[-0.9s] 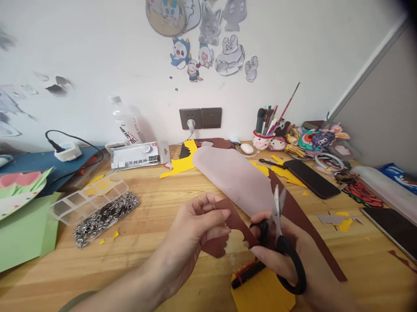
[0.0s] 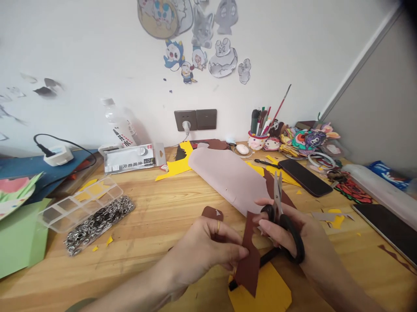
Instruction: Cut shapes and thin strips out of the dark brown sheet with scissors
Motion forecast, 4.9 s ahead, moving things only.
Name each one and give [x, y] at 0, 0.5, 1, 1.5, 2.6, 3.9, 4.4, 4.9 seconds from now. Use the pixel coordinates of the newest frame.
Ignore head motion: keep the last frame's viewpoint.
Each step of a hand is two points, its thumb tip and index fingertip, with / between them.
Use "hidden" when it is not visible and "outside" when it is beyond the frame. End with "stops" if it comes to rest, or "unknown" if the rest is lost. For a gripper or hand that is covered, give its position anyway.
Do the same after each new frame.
black-handled scissors: [279, 218] [261, 241] [257, 248] [253, 255] stops
small dark brown strip: [248, 257] [218, 199] [215, 198] [221, 206] [222, 206] [219, 203] [219, 203] [223, 207]
left hand: [249, 249]/[249, 255] [218, 199]/[217, 196] [215, 198]/[213, 194] [220, 204]/[219, 208] [220, 204]/[227, 207] [219, 203]/[225, 207] [218, 202]/[223, 206] [223, 207]/[222, 206]
right hand: [258, 219]/[256, 204] [246, 251]/[233, 230] unknown

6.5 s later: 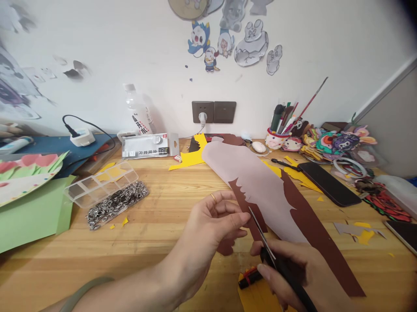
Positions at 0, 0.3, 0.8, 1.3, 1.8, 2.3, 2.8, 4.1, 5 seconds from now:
small dark brown strip: [250, 213] [253, 219] [253, 219] [250, 214] [254, 220] [254, 222] [255, 222] [252, 215] [260, 230]
left hand: [250, 212]/[244, 207] [254, 218]/[249, 208] [254, 218]/[247, 209] [247, 207]/[249, 208] [252, 215]/[250, 213] [253, 218]/[251, 212] [253, 218]/[250, 210] [246, 204]/[242, 212] [252, 214]/[250, 222]
right hand: [255, 265]/[247, 259] [258, 265]/[250, 267] [256, 260]/[252, 270] [257, 258]/[252, 268] [256, 263]/[248, 266] [258, 263]/[249, 265] [259, 262]/[246, 262] [259, 260]/[256, 271] [266, 275]/[258, 275]

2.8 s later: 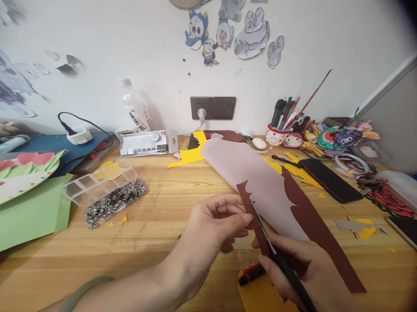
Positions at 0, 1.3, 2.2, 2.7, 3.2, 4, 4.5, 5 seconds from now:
black-handled scissors: [274, 255] [272, 249] [278, 255] [280, 254] [281, 257] [282, 260] [282, 260] [277, 254]
small dark brown strip: [255, 219] [252, 213] [260, 228] [262, 228] [262, 229] [262, 230] [262, 230] [257, 231]
left hand: [253, 215]/[250, 207] [246, 201]/[242, 210] [252, 212]/[250, 219] [257, 217]/[253, 223] [250, 207]/[247, 218] [253, 209]/[247, 218] [253, 209]/[245, 219] [251, 206]/[247, 217]
right hand: [259, 259]/[246, 260] [260, 258]/[256, 268] [267, 272]/[258, 273] [265, 266]/[255, 266] unknown

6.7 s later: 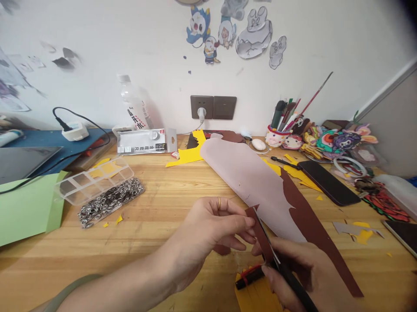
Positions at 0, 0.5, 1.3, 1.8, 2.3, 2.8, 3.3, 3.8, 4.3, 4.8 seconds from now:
black-handled scissors: [278, 264] [278, 264] [309, 234] [295, 238] [300, 235] [300, 234] [319, 227] [297, 237] [283, 246] [273, 258]
small dark brown strip: [262, 236] [261, 235] [260, 234] [253, 218] [250, 211] [252, 211] [267, 224] [267, 257] [251, 217] [246, 215]
left hand: [255, 218]/[250, 228] [256, 218]/[251, 229] [254, 215]/[250, 218] [243, 202]/[238, 204] [233, 194]/[230, 195] [235, 195]/[232, 197] [246, 238]/[253, 225] [270, 262]/[277, 272] [254, 213]/[248, 216] [246, 204]/[239, 213]
right hand: [262, 268]/[246, 261] [260, 263]/[244, 261] [279, 239]/[273, 217] [265, 236]/[269, 224] [270, 231]/[274, 220] [268, 232]/[273, 220] [286, 223]/[291, 209] [274, 236]/[270, 221] [263, 249]/[248, 234] [261, 278]/[260, 279]

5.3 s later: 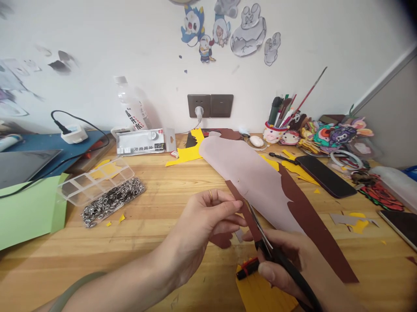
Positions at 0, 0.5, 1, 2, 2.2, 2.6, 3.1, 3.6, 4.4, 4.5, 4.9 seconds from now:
left hand: [243, 199]/[237, 210] [241, 200]/[236, 211] [242, 200]/[238, 212] [242, 199]/[239, 210] [242, 197]/[239, 210] [240, 197]/[238, 211] [241, 197]/[238, 207] [244, 203]/[240, 215] stops
right hand: [251, 265]/[243, 259] [251, 264]/[245, 260] [250, 265]/[245, 264] [249, 261]/[250, 262] [249, 260]/[251, 263] [251, 259]/[251, 263] [250, 259]/[250, 261] [249, 258]/[246, 260] stops

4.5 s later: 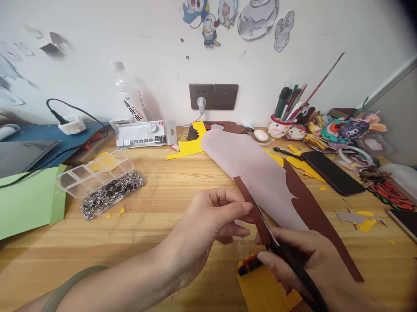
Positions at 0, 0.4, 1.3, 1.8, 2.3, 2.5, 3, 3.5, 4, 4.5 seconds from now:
small dark brown strip: [255, 211] [255, 210] [262, 222] [262, 223] [262, 222] [261, 222] [261, 222] [261, 221] [263, 225] [263, 225]
left hand: [252, 201]/[249, 212] [252, 202]/[248, 213] [264, 216]/[259, 223] [253, 204]/[251, 214] [253, 205]/[252, 216] [252, 204]/[251, 215] [252, 204]/[250, 216] [253, 202]/[252, 212] [258, 209]/[254, 220] [257, 209]/[253, 220]
right hand: [255, 250]/[247, 252] [254, 253]/[248, 254] [253, 253]/[248, 252] [254, 255]/[250, 256] [255, 254]/[254, 260] [256, 255]/[254, 260] [257, 251]/[250, 256] [257, 250]/[253, 258] [255, 251]/[250, 253] [255, 253]/[248, 255]

